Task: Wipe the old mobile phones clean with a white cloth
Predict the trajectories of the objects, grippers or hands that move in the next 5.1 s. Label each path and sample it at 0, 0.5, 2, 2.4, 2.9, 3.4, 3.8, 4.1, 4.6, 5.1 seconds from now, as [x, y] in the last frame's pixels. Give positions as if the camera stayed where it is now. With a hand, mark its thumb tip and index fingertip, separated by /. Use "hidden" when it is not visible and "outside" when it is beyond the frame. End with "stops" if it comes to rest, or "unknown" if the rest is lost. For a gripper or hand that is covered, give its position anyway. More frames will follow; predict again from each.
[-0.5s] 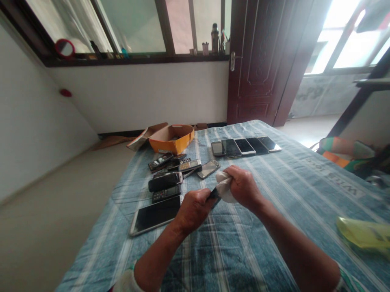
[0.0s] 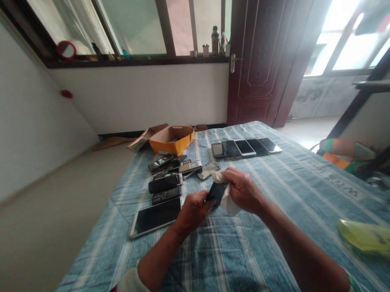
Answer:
dark blue smartphone: [216, 193] [216, 192] [205, 193] [211, 195] [212, 196] [215, 195] [214, 195] [219, 196] stops
white cloth: [228, 195] [234, 201] [219, 208] [220, 209] [221, 208] [233, 209] [226, 210] [239, 210] [241, 208] [242, 210]
left hand: [213, 200]/[211, 207] [215, 199]/[215, 203] [213, 193]/[209, 184] [211, 192]/[212, 194] [211, 191]/[212, 199] [210, 189]/[211, 198] [211, 190]/[212, 200] stops
right hand: [230, 184]/[225, 189] [224, 182]/[227, 187] [216, 193]/[219, 196] [215, 195]/[220, 195] [215, 196]/[221, 195] [223, 191]/[229, 194] [215, 195]/[221, 195] [232, 192]/[238, 197] [235, 188]/[242, 197] [237, 190]/[245, 197]

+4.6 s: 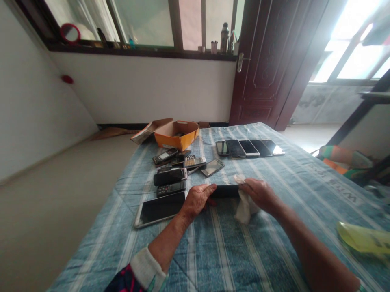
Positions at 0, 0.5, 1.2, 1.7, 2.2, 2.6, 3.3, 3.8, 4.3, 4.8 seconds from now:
white cloth: [245, 204] [245, 206] [219, 196] [243, 204] [214, 195] [216, 196] [210, 200] [221, 197] [212, 195] [221, 195]
right hand: [239, 185]/[246, 194] [241, 187]/[249, 195] [218, 192]/[224, 193] [241, 185]/[249, 193] [218, 183]/[218, 176] [216, 181]/[215, 180] [216, 190]/[217, 192] [224, 190]/[230, 191] [217, 187]/[218, 190] [223, 190]/[229, 190]

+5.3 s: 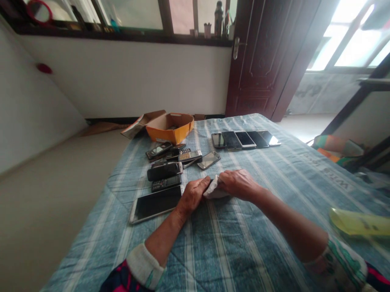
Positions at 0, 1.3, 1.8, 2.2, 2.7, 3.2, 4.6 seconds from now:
white cloth: [215, 189] [216, 187] [217, 186] [215, 187] [219, 188] [208, 189] [227, 187]
left hand: [210, 177]/[208, 192] [215, 185]/[215, 188] [216, 191]/[215, 188] [215, 198]/[217, 186] [215, 177]/[213, 190] [214, 176]/[212, 192] [214, 177]/[217, 184]
right hand: [216, 185]/[222, 183] [216, 182]/[221, 179] [211, 181]/[219, 178] [215, 183]/[220, 177] [221, 183]/[226, 178] [213, 181]/[218, 178] [228, 183]/[234, 184]

